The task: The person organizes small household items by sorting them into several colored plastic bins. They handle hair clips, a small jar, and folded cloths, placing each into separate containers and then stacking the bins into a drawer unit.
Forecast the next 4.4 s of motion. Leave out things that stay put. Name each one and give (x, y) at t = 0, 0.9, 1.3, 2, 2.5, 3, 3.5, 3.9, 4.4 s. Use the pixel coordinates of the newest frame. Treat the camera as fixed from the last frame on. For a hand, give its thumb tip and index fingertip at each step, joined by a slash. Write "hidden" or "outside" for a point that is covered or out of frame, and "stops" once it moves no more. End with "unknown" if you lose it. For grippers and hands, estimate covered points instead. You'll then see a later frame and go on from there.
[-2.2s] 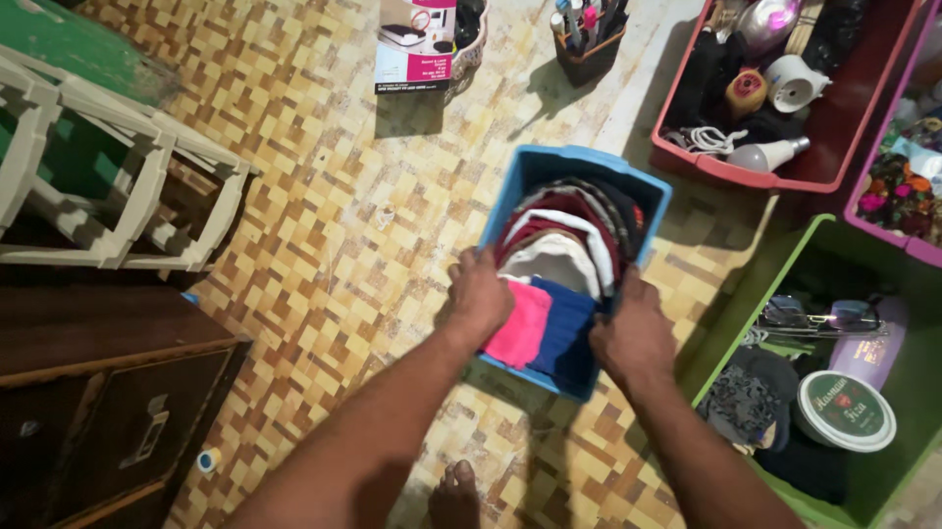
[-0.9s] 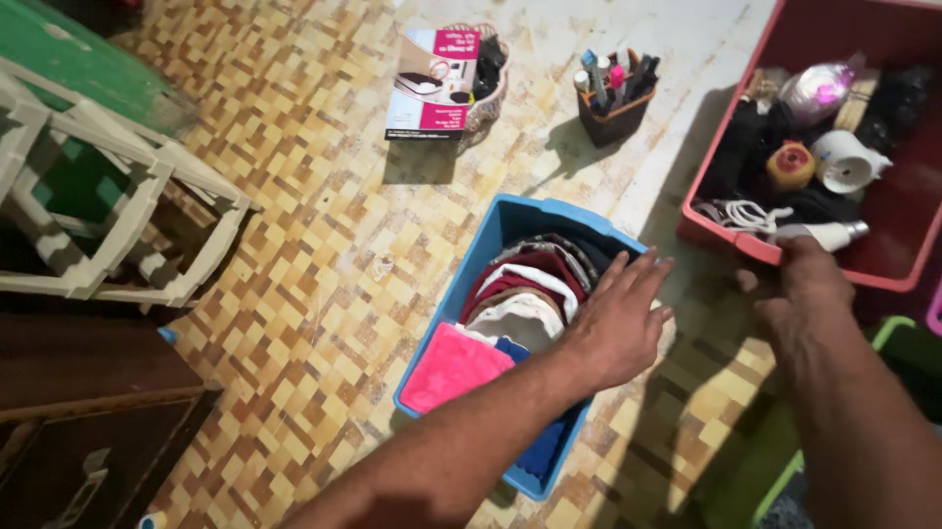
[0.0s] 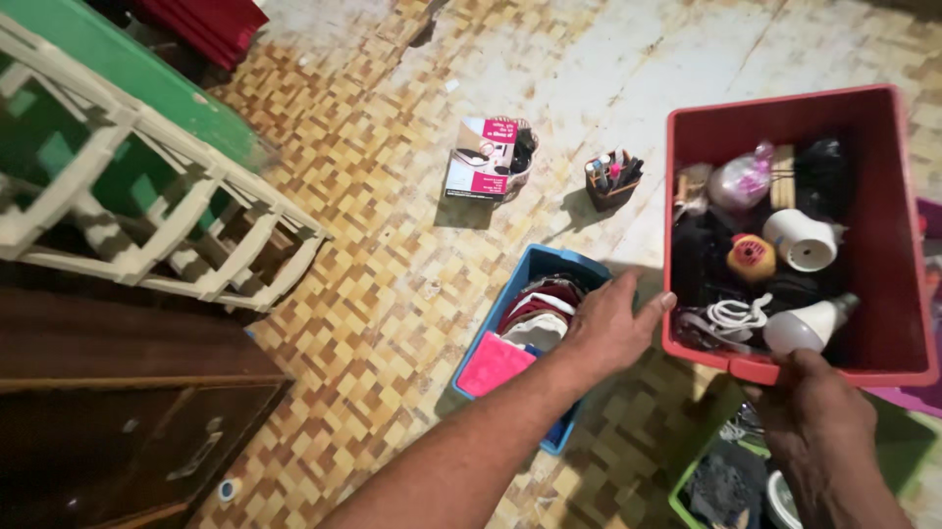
red plastic bin with light bulb and cords: (792, 238) (390, 73) outside hidden outside outside outside outside outside
left hand: (665, 299)/(632, 270) (336, 304)/(330, 277) outside/(63, 293) outside outside outside outside outside outside
right hand: (796, 360)/(782, 353) (624, 405)/(609, 404) (435, 406)/(431, 424) (74, 435)/(115, 442) (193, 435)/(187, 354) outside outside outside outside

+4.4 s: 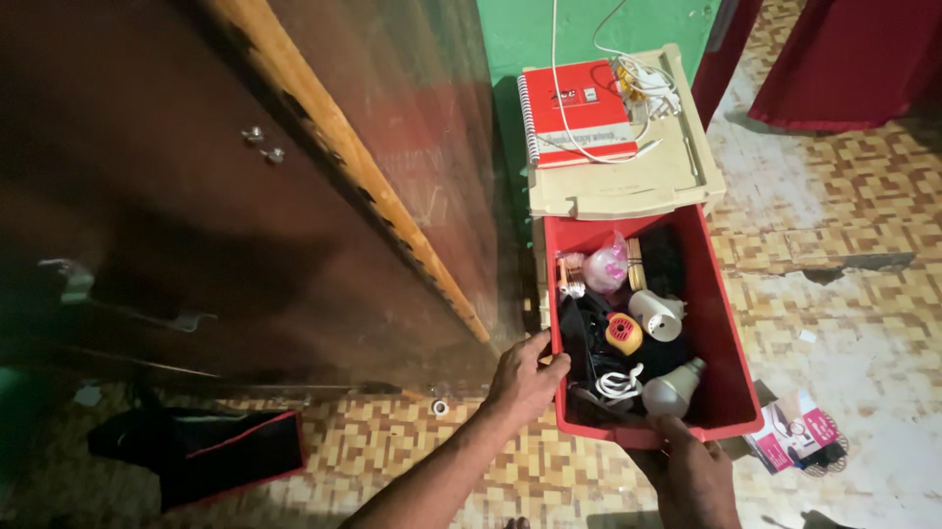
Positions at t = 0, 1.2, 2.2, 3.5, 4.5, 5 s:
red plastic bin with light bulb and cords: (645, 326) (639, 276) (635, 247) (625, 239) (628, 215) (632, 208)
left hand: (565, 355)/(562, 334) (558, 305)/(549, 295) (561, 277)/(550, 267) (570, 192)/(518, 166) (570, 201)/(519, 176) (582, 205)/(556, 171)
right hand: (665, 418)/(663, 407) (649, 347)/(638, 347) (644, 292)/(635, 283) (628, 269)/(619, 266) (602, 229)/(597, 212) (601, 223)/(604, 210)

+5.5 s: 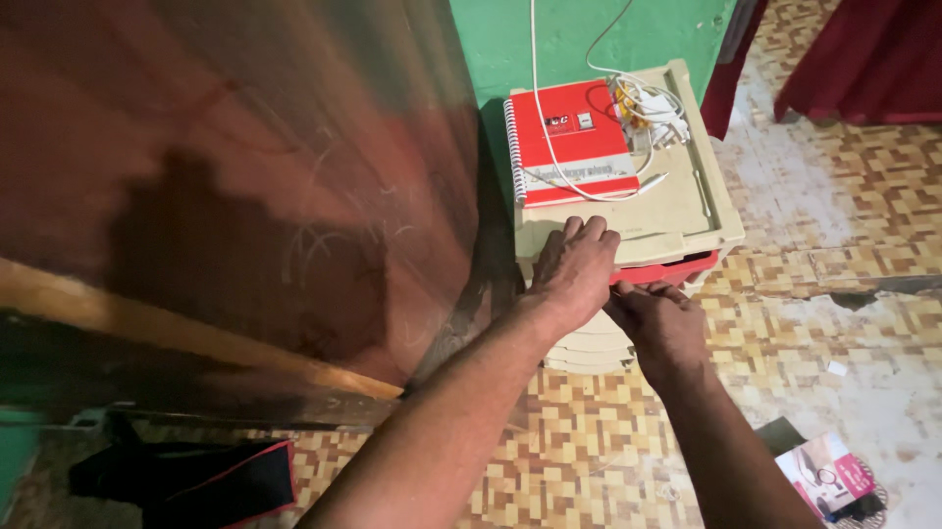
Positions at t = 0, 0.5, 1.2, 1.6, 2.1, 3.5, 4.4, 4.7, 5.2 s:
red plastic bin with light bulb and cords: (662, 270) (662, 274) (660, 275) (659, 284) (606, 287) stops
left hand: (601, 275)/(610, 252) (601, 274)/(607, 257) (606, 268)/(610, 262) (611, 279)/(613, 259) (675, 337)/(699, 297) outside unknown
right hand: (627, 287)/(633, 287) (620, 288)/(624, 287) (624, 287)/(625, 276) (638, 304)/(646, 291) (697, 342)/(701, 315) outside unknown

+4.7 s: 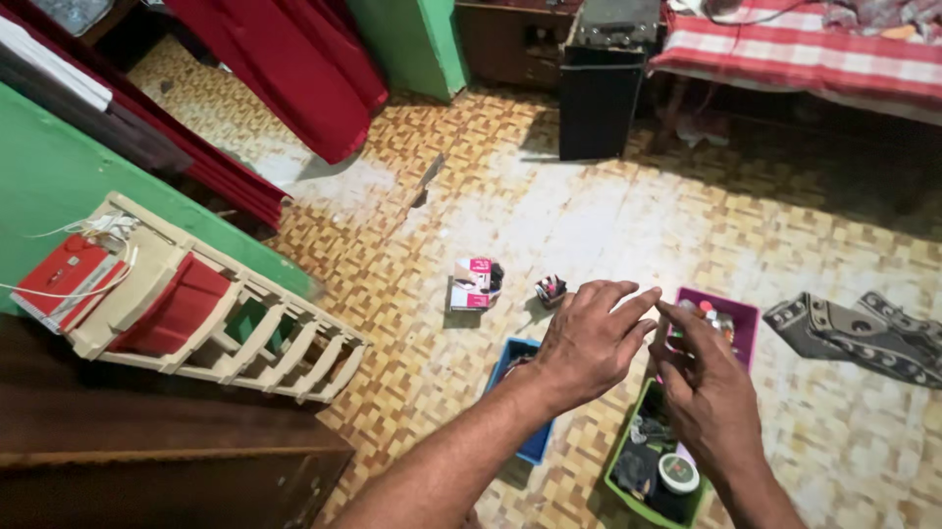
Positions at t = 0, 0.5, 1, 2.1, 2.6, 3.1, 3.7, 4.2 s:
pink plastic bin with beads and bottles: (718, 331) (718, 331) (718, 331) (718, 331) (718, 331) (727, 349) (720, 358) (715, 356)
left hand: (649, 328)/(658, 291) (751, 362)/(766, 316) (770, 348)/(774, 302) (783, 323)/(761, 301) (726, 332)/(718, 316) (696, 357)/(680, 334) (679, 359)/(669, 347) (676, 361)/(666, 356)
right hand: (659, 358)/(664, 307) (755, 381)/(765, 339) (790, 375)/(806, 337) (796, 345)/(808, 329) (751, 356)/(762, 342) (741, 376)/(755, 360) (739, 393)/(752, 360) (744, 390)/(761, 373)

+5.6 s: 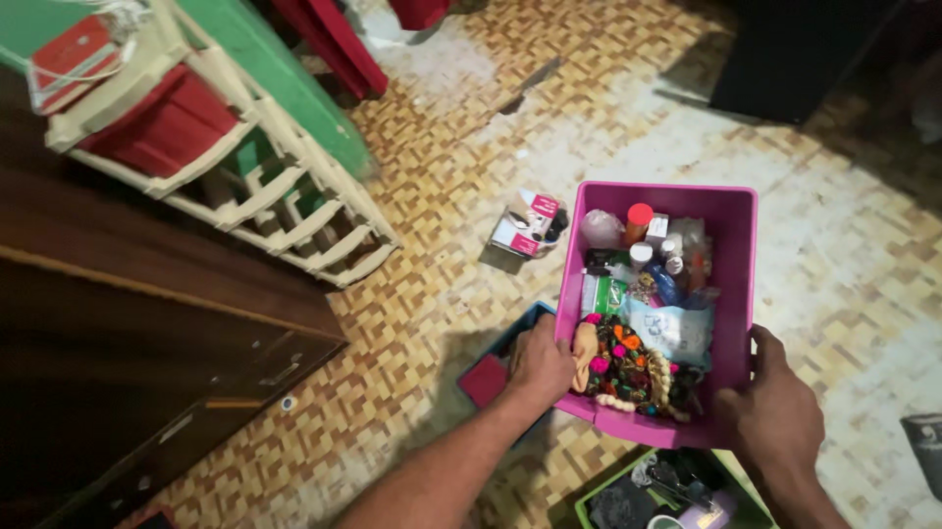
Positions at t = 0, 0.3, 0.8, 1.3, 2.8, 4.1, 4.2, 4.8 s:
pink plastic bin with beads and bottles: (653, 312) (568, 294) (419, 268) (317, 278) (242, 218) (236, 191) (234, 189) (212, 172)
left hand: (566, 337)/(556, 331) (487, 328)/(479, 325) (355, 318)/(351, 317) (262, 334)/(259, 332) (217, 269)/(212, 275) (213, 239)/(206, 246) (214, 238)/(208, 249) (185, 211)/(192, 227)
right hand: (724, 399)/(759, 331) (635, 370)/(664, 300) (478, 311)/(500, 259) (371, 314)/(394, 275) (287, 217)/(302, 193) (273, 172)/(283, 156) (264, 168)/(278, 156) (232, 188)/(240, 180)

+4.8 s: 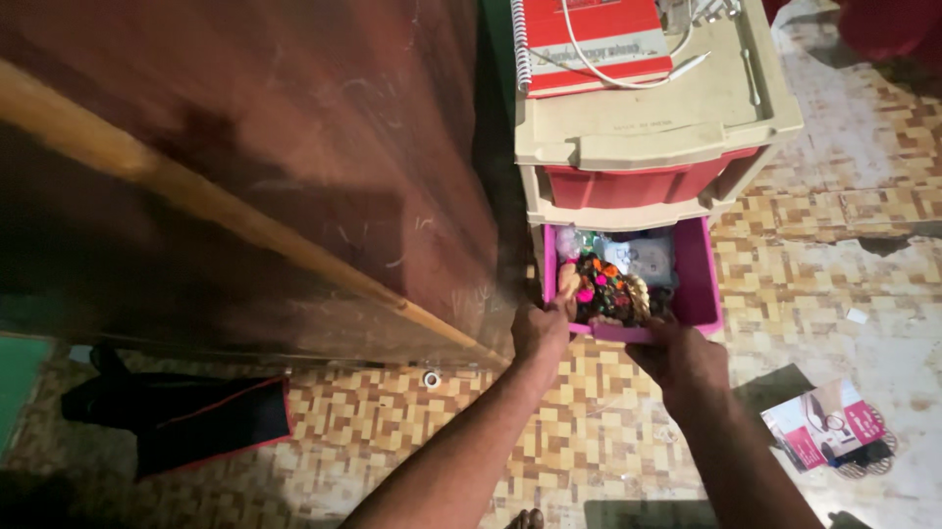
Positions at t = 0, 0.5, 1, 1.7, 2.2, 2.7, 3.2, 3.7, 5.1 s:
pink plastic bin with beads and bottles: (630, 276) (626, 249) (618, 238) (623, 247) (606, 257) (606, 257) (606, 257) (606, 257) hidden
left hand: (561, 293)/(545, 298) (583, 271)/(564, 270) (580, 246)/(573, 243) (603, 257)/(589, 249) (658, 297)/(641, 290) (763, 438)/(735, 404) outside outside outside
right hand: (647, 331)/(659, 319) (633, 271)/(631, 280) (639, 243)/(634, 233) (632, 258)/(629, 249) (682, 305)/(689, 289) (778, 461)/(785, 430) outside outside outside

